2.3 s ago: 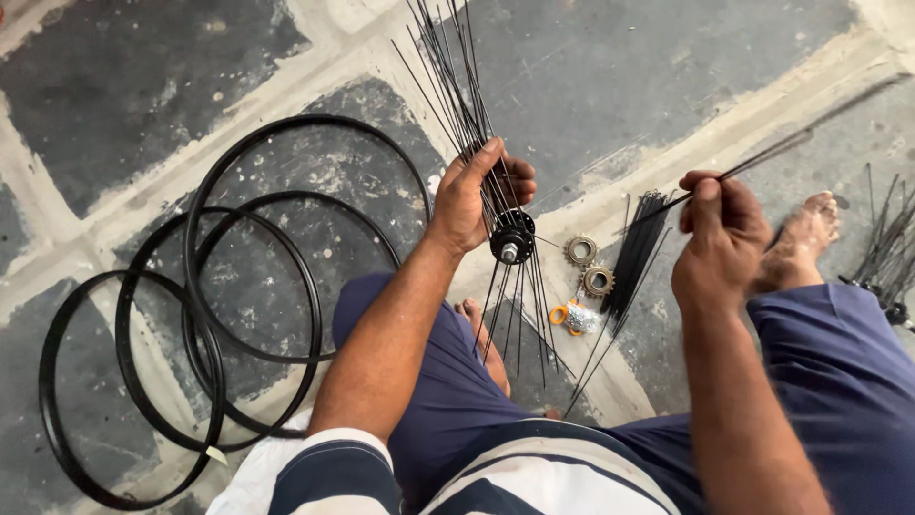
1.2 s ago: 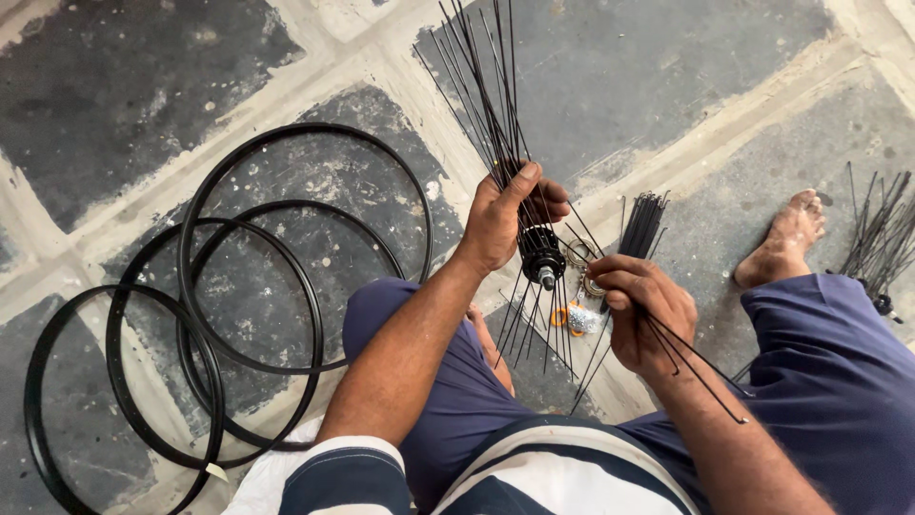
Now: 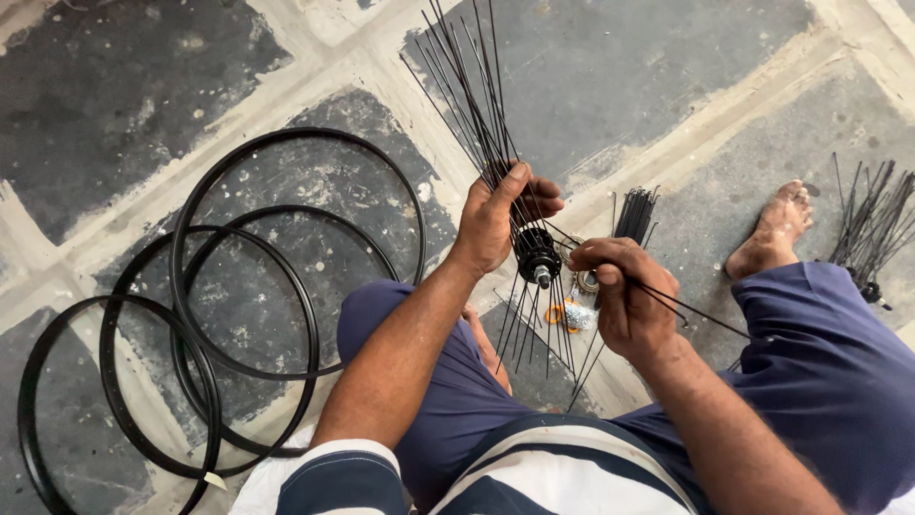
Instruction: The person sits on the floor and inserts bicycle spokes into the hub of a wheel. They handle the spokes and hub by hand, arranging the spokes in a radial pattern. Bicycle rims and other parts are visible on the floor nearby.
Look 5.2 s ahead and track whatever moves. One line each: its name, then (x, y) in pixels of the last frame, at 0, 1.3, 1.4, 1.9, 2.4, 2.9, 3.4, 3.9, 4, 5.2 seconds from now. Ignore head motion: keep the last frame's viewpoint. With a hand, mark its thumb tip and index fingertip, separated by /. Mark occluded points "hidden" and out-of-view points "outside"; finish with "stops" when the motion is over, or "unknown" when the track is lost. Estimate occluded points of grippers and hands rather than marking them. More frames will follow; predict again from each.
black wheel hub with spokes: (536, 255) (525, 237) (517, 227) (498, 199) (498, 200) (500, 206) (501, 206) (473, 218) (474, 217) (508, 189)
small bunch of black spokes: (643, 288) (623, 220) (629, 215) (621, 196) (621, 190) (620, 177) (614, 177) hidden hidden hidden
left hand: (517, 168)/(532, 180) (484, 151)/(500, 164) (467, 142)/(486, 155) (440, 127)/(456, 141) (444, 125)/(459, 141) (451, 129)/(464, 143) (453, 127)/(466, 141) (416, 135)/(429, 148) (416, 132)/(430, 144) (448, 116)/(460, 129)
right hand: (600, 261)/(586, 249) (626, 243)/(616, 219) (656, 240)/(650, 220) (603, 196)/(602, 178) (605, 192)/(603, 179) (597, 177)/(595, 163) (590, 176)/(588, 162) (701, 175)/(703, 175) (677, 211)/(678, 212) (897, 76)/(865, 90)

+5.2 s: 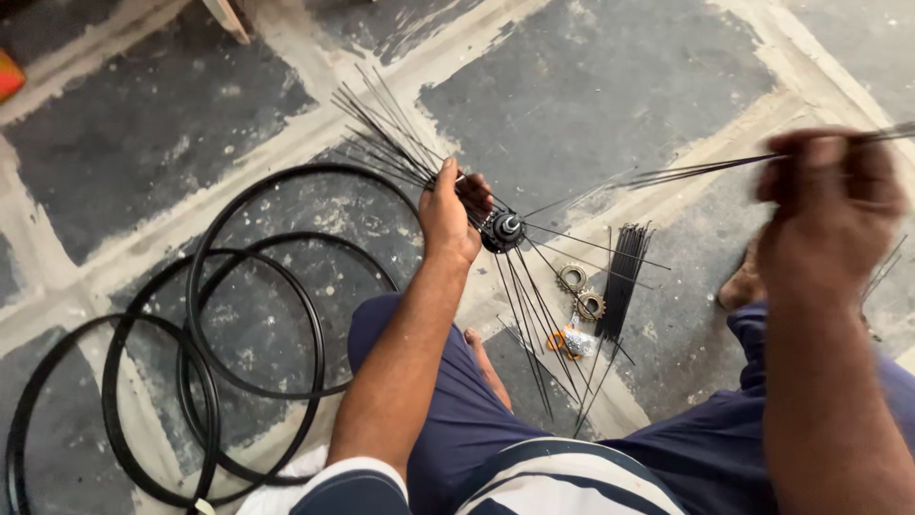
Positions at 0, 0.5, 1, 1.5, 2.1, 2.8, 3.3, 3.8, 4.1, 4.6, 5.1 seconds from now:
small bunch of black spokes: (772, 156) (674, 142) (566, 136) (619, 176) (635, 190) (650, 164) (545, 145) hidden hidden hidden hidden
left hand: (449, 161)/(460, 173) (451, 166)/(462, 177) (454, 166)/(465, 174) (451, 165)/(462, 175) (450, 165)/(461, 175) (447, 163)/(458, 173) (455, 162)/(466, 172) (432, 162)/(446, 169) (422, 174)/(436, 180) (429, 166)/(442, 174) (426, 163)/(442, 173)
right hand: (830, 145)/(806, 155) (633, 163)/(617, 170) (530, 179)/(544, 173) (573, 184)/(572, 163) (568, 197)/(571, 188) (585, 185)/(586, 172) (560, 208)/(573, 180) (619, 271)/(629, 272) (611, 301)/(626, 290) (640, 310)/(650, 295) (687, 280)/(690, 272)

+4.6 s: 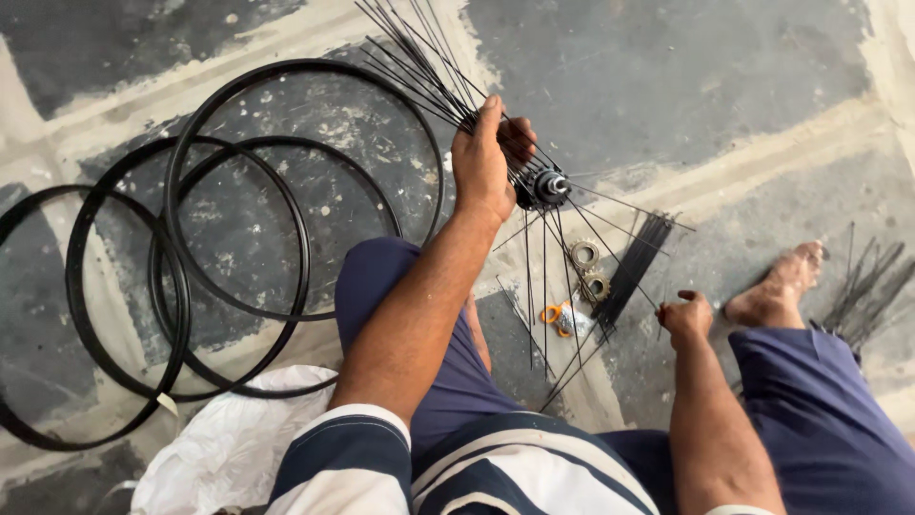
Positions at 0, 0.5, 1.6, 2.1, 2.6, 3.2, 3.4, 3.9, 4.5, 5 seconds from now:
black wheel hub with spokes: (543, 187) (541, 184) (539, 188) (518, 193) (517, 194) (524, 166) (532, 170) (543, 171) (552, 179) (552, 175)
single black spoke: hidden hidden hidden hidden hidden (726, 248) (876, 210) outside (681, 212) (631, 196)
left hand: (490, 99)/(501, 112) (487, 95)/(502, 111) (488, 101)/(501, 114) (468, 106)/(479, 115) (473, 108)/(484, 118) (477, 81)/(488, 92) (483, 85)/(495, 95) (499, 80)/(509, 89) (507, 79)/(518, 95) (505, 77)/(516, 93)
right hand: (661, 299)/(675, 286) (724, 282)/(730, 275) (585, 188)/(600, 184) (749, 207)/(743, 216) (627, 282)/(636, 285) (704, 239)/(702, 246) (818, 212)/(824, 207) (898, 247)/outside (619, 199)/(621, 189) (596, 193)/(606, 170)

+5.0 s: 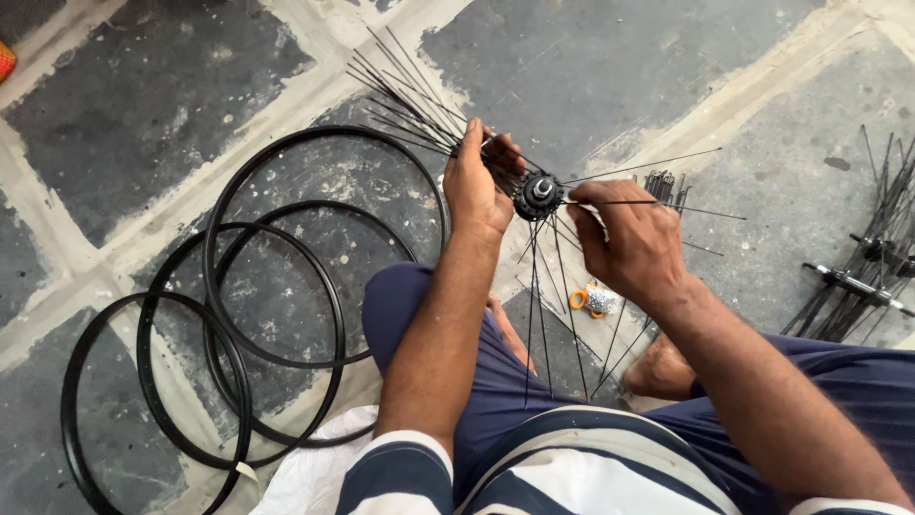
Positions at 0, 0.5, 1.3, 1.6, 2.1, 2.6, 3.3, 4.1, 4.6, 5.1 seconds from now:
black wheel hub with spokes: (538, 195) (537, 194) (523, 190) (520, 186) (521, 185) (522, 178) (535, 178) (531, 178) stops
single black spoke: hidden hidden (701, 243) (692, 242) (695, 246) (703, 256) (742, 166) (699, 176) (672, 181) (603, 179)
left hand: (472, 123)/(485, 133) (466, 131)/(481, 137) (442, 142)/(455, 147) (441, 138)/(456, 144) (442, 134)/(456, 137) (444, 127)/(462, 133) (455, 124)/(474, 134) (448, 125)/(471, 132) (447, 122)/(468, 132) (450, 124)/(479, 135)
right hand: (577, 206)/(578, 186) (726, 208)/(731, 210) (665, 263)/(679, 260) (650, 263)/(671, 258) (658, 267)/(672, 259) (682, 276)/(695, 263) (595, 188)/(598, 177) (582, 192)/(580, 185) (581, 192)/(591, 183) (563, 203)/(592, 169)

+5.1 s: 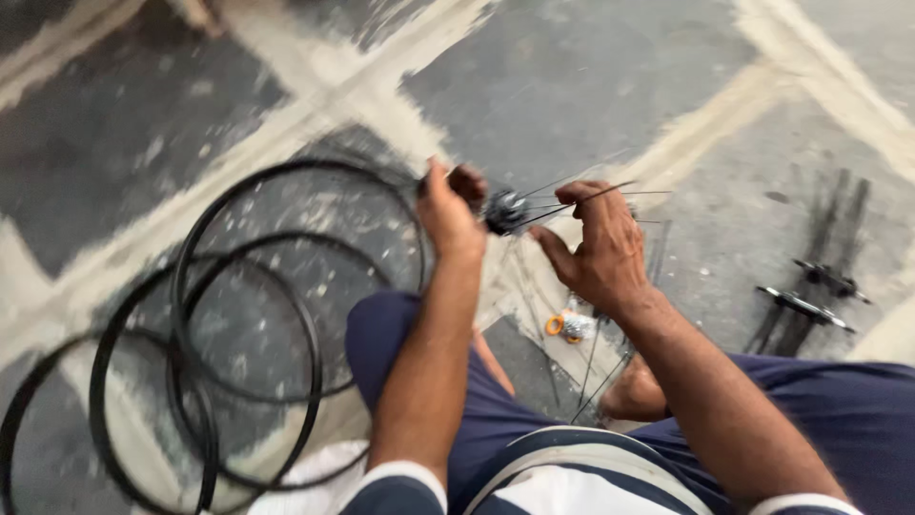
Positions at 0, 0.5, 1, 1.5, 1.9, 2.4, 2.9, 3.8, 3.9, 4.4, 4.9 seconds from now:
black wheel hub with spokes: (505, 210) (473, 229) (476, 225) (482, 222) (513, 210) (515, 212) (517, 209) (669, 251) (699, 235) (715, 223) (751, 271)
single black spoke: hidden hidden hidden (662, 249) (699, 200) (613, 231) (553, 245) hidden hidden hidden hidden
left hand: (430, 161)/(458, 170) (410, 179)/(424, 185) (419, 169)/(432, 176) (419, 173)/(433, 178) (441, 157)/(465, 168) (439, 156)/(456, 166) (439, 153)/(456, 160) (710, 210)/(702, 190) (728, 218)/(724, 204) (753, 254)/(745, 178) (517, 263)/(512, 244)
right hand: (539, 226)/(564, 195) (623, 267)/(632, 266) (609, 281)/(613, 278) (640, 247)/(644, 251) (685, 208)/(695, 194) (561, 232)/(569, 221) (578, 260)/(605, 200) (735, 205)/(714, 141) (762, 201)/(785, 147) (826, 224)/(863, 222) unknown

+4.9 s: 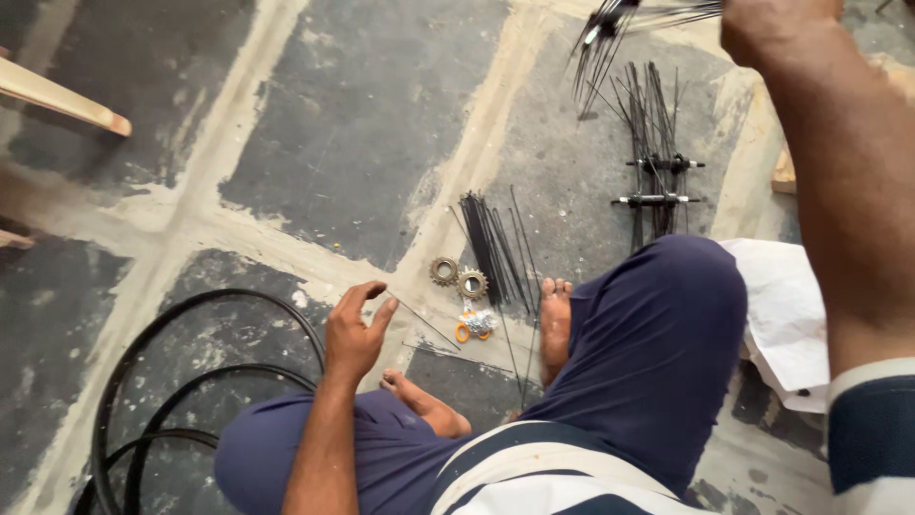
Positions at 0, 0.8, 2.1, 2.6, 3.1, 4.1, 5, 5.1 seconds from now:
black wheel hub with spokes: (592, 203) (660, 200) stops
bare black wheel hub: hidden hidden (751, 259) (291, 267) (317, 274) (327, 250) (332, 258) (332, 259)
single black spoke: (422, 318) (422, 318) (422, 318) (422, 318) (446, 306) (418, 137) (305, 261) (334, 279)
left hand: (395, 300)/(384, 284) (399, 317)/(389, 302) (449, 291)/(445, 271) (287, 243)/(291, 236) (310, 254)/(318, 252) (322, 236)/(325, 220) (326, 247)/(326, 229) (324, 247)/(324, 227)

